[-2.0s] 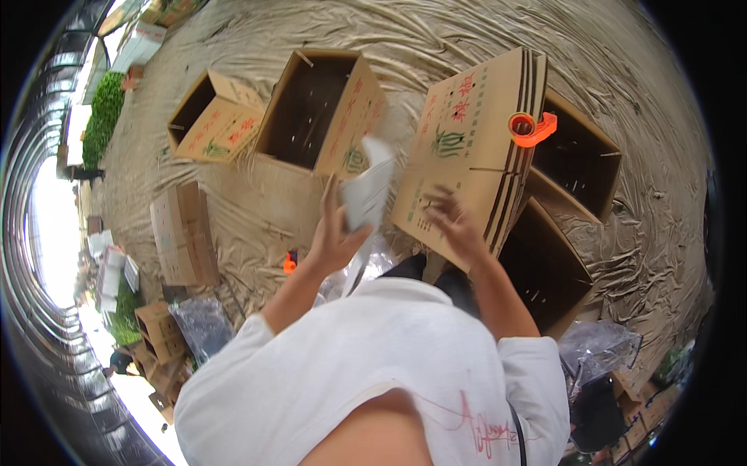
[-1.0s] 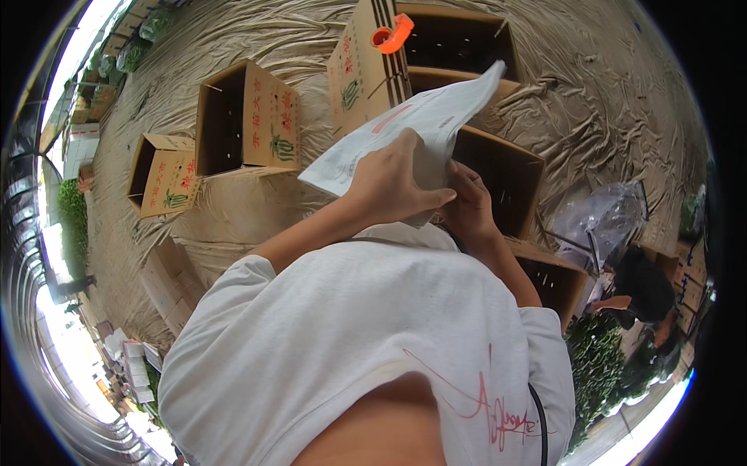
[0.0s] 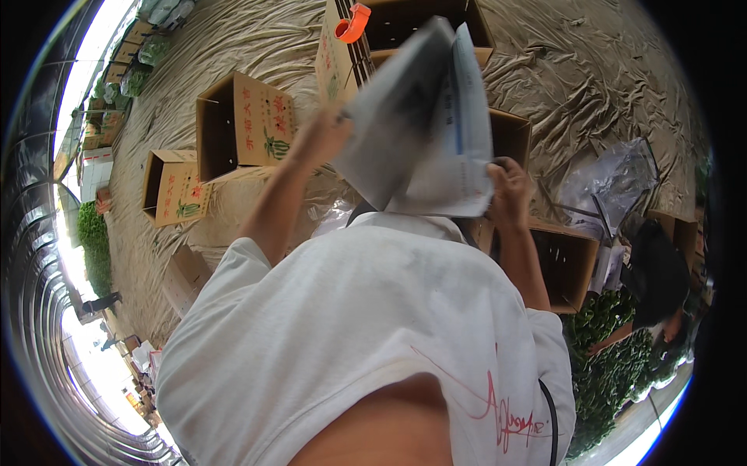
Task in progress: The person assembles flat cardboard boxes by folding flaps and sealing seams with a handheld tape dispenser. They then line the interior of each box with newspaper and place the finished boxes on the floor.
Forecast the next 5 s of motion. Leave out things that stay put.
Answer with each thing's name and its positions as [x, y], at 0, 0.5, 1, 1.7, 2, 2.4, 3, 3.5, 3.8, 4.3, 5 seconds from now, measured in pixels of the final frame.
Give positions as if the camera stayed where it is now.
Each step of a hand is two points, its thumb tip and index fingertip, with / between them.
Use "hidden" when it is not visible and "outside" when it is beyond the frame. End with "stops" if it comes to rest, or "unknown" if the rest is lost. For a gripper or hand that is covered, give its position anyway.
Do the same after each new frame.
newspaper sheet with colour photos: [418, 128] [400, 159] [397, 178] [247, 213] [290, 221] [300, 208] [312, 190] stops
newspaper sheet with black headlines: hidden hidden hidden hidden hidden hidden [470, 153] [449, 139] [459, 126] [470, 130] [486, 138]
left hand: [347, 123]/[351, 120] [300, 179]/[296, 166] [300, 189]/[299, 191] [222, 253]/[217, 263] [264, 241]/[259, 249] [286, 212]/[274, 208] [435, 145]/[413, 150] [461, 150]/[462, 143] [473, 153]/[476, 130] [473, 152]/[473, 123] [422, 148]/[415, 140]
right hand: [491, 167]/[488, 169] [496, 183]/[497, 187] [487, 194]/[488, 194] [460, 186]/[463, 185] [464, 184]/[467, 178] [451, 165]/[455, 163] [524, 161]/[518, 149] [471, 156]/[475, 148] [482, 153]/[475, 155] [477, 152]/[473, 149] [552, 165]/[554, 165]

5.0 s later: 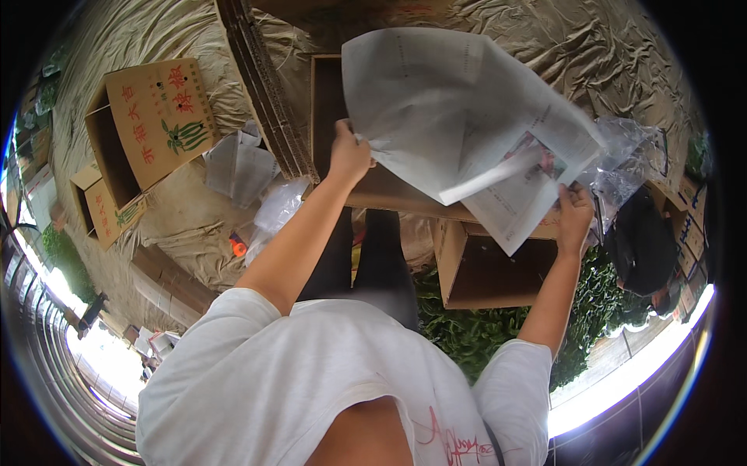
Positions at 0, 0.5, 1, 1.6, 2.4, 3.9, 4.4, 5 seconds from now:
newspaper sheet with colour photos: [239, 167] [239, 167] [239, 167] [239, 167] [239, 167] [239, 167] [239, 167] [230, 180]
newspaper sheet with black headlines: [467, 128] [494, 132] [470, 141] [408, 134] [404, 120] hidden hidden hidden
left hand: [362, 140]/[351, 125] [476, 223]/[478, 193] [359, 155]/[358, 152] [330, 147]/[324, 141] [370, 129]/[370, 120] [265, 255]/[269, 253] [268, 196]/[265, 193] [268, 171]/[269, 168]
right hand: [562, 184]/[563, 180] [531, 193]/[533, 176] [565, 191]/[568, 189] [473, 126]/[474, 123] [441, 137]/[446, 126] [279, 114]/[280, 104] [335, 256]/[336, 251] [315, 247]/[317, 242]

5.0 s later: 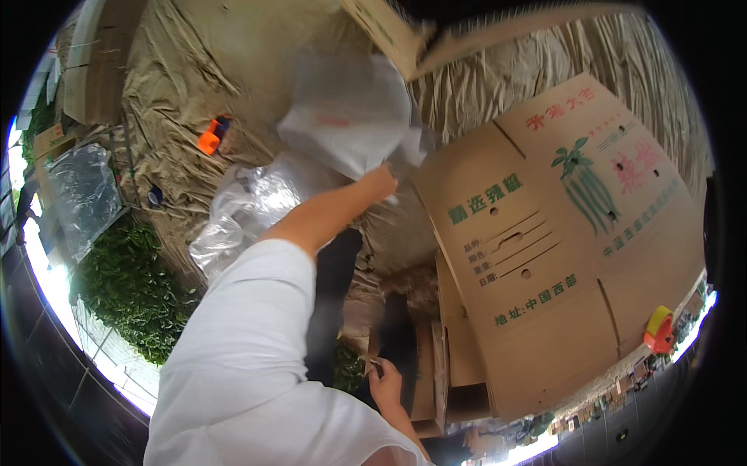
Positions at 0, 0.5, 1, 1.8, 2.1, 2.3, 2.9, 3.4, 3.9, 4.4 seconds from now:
newspaper sheet with colour photos: [348, 116] [162, 406] hidden hidden hidden hidden hidden hidden hidden hidden
newspaper with red masthead and blue stripe: [344, 128] [158, 278] hidden hidden hidden hidden hidden hidden hidden hidden
left hand: [387, 189]/[390, 184] [237, 389]/[252, 368] unknown
right hand: [372, 364]/[374, 358] [257, 410]/[298, 344] unknown

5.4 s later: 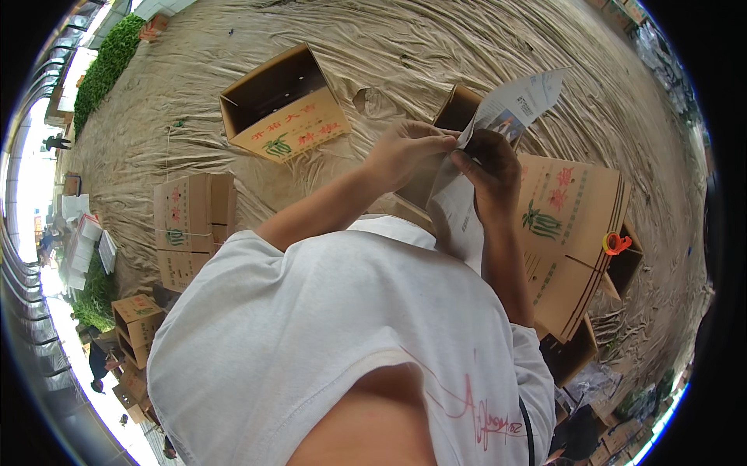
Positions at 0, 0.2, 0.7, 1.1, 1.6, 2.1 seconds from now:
newspaper with red masthead and blue stripe: [476, 157] [474, 159] [464, 119] [476, 127] [462, 124] [427, 148]
left hand: [451, 139]/[455, 144] [454, 148]/[458, 149] [309, 58]/[311, 65] [411, 97]/[418, 84] [469, 165]/[479, 140] [420, 176]/[463, 153]
right hand: [457, 155]/[469, 136] [460, 151]/[467, 138] [608, 194]/[610, 189] [589, 194]/[589, 195] [489, 164]/[494, 153] [436, 160]/[479, 155]

